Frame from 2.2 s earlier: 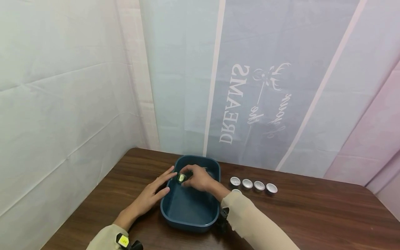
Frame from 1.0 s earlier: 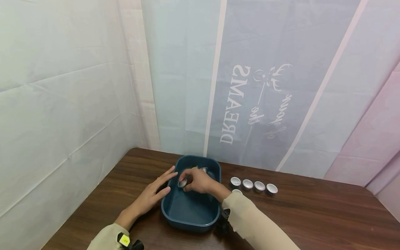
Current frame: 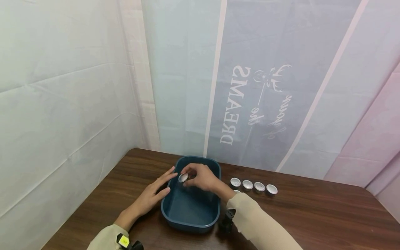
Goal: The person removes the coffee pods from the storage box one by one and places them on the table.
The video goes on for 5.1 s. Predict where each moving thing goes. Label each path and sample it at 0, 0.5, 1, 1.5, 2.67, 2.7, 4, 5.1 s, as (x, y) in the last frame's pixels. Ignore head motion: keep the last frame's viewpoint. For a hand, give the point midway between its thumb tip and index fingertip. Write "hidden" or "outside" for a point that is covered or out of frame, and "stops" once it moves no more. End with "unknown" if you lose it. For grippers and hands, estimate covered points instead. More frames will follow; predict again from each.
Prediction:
green coffee pod with silver lid: (184, 178) (194, 171) (210, 172) (233, 178) (252, 198) stops
right hand: (184, 181) (194, 174) (211, 174) (235, 181) (253, 202) stops

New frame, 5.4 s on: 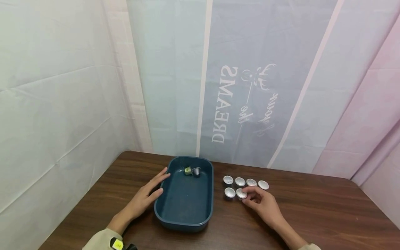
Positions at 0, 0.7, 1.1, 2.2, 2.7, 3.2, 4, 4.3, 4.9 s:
green coffee pod with silver lid: (188, 171) (188, 171) (188, 171) (188, 171) (188, 171) (188, 171) (184, 173) (183, 177) (180, 178)
right hand: (246, 199) (254, 200) (249, 192) (206, 170) (196, 167) (190, 168) (186, 174) (185, 177) (181, 182)

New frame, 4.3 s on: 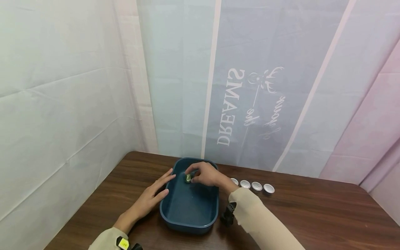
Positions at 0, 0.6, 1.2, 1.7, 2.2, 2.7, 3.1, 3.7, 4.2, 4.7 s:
green coffee pod with silver lid: (188, 178) (186, 180) (185, 181) (186, 177) (193, 171) (215, 162) (227, 165) (249, 175) (261, 187) (262, 196)
right hand: (190, 179) (187, 183) (185, 185) (186, 179) (193, 174) (215, 164) (228, 167) (249, 178) (262, 189) (263, 198)

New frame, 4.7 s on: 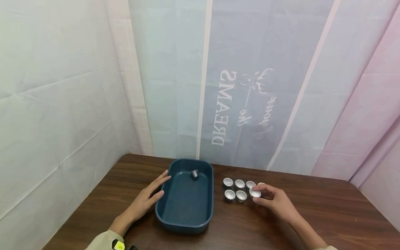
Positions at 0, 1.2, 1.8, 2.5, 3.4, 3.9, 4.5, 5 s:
right hand: (257, 196) (257, 202) (258, 201) (263, 200) (247, 181) (226, 177) (202, 175) (195, 173)

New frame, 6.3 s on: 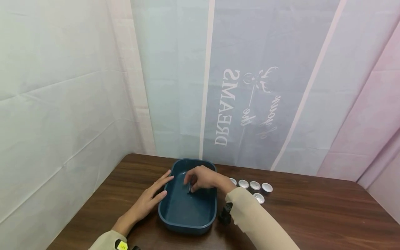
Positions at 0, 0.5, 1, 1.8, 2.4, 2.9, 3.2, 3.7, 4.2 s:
dark coffee pod with silver lid: (191, 186) (191, 189) (189, 187) (200, 171) (223, 169) (248, 173) (257, 178) (271, 188) (274, 195)
right hand: (190, 190) (190, 193) (189, 190) (204, 176) (229, 173) (254, 179) (264, 184) (278, 194) (281, 202)

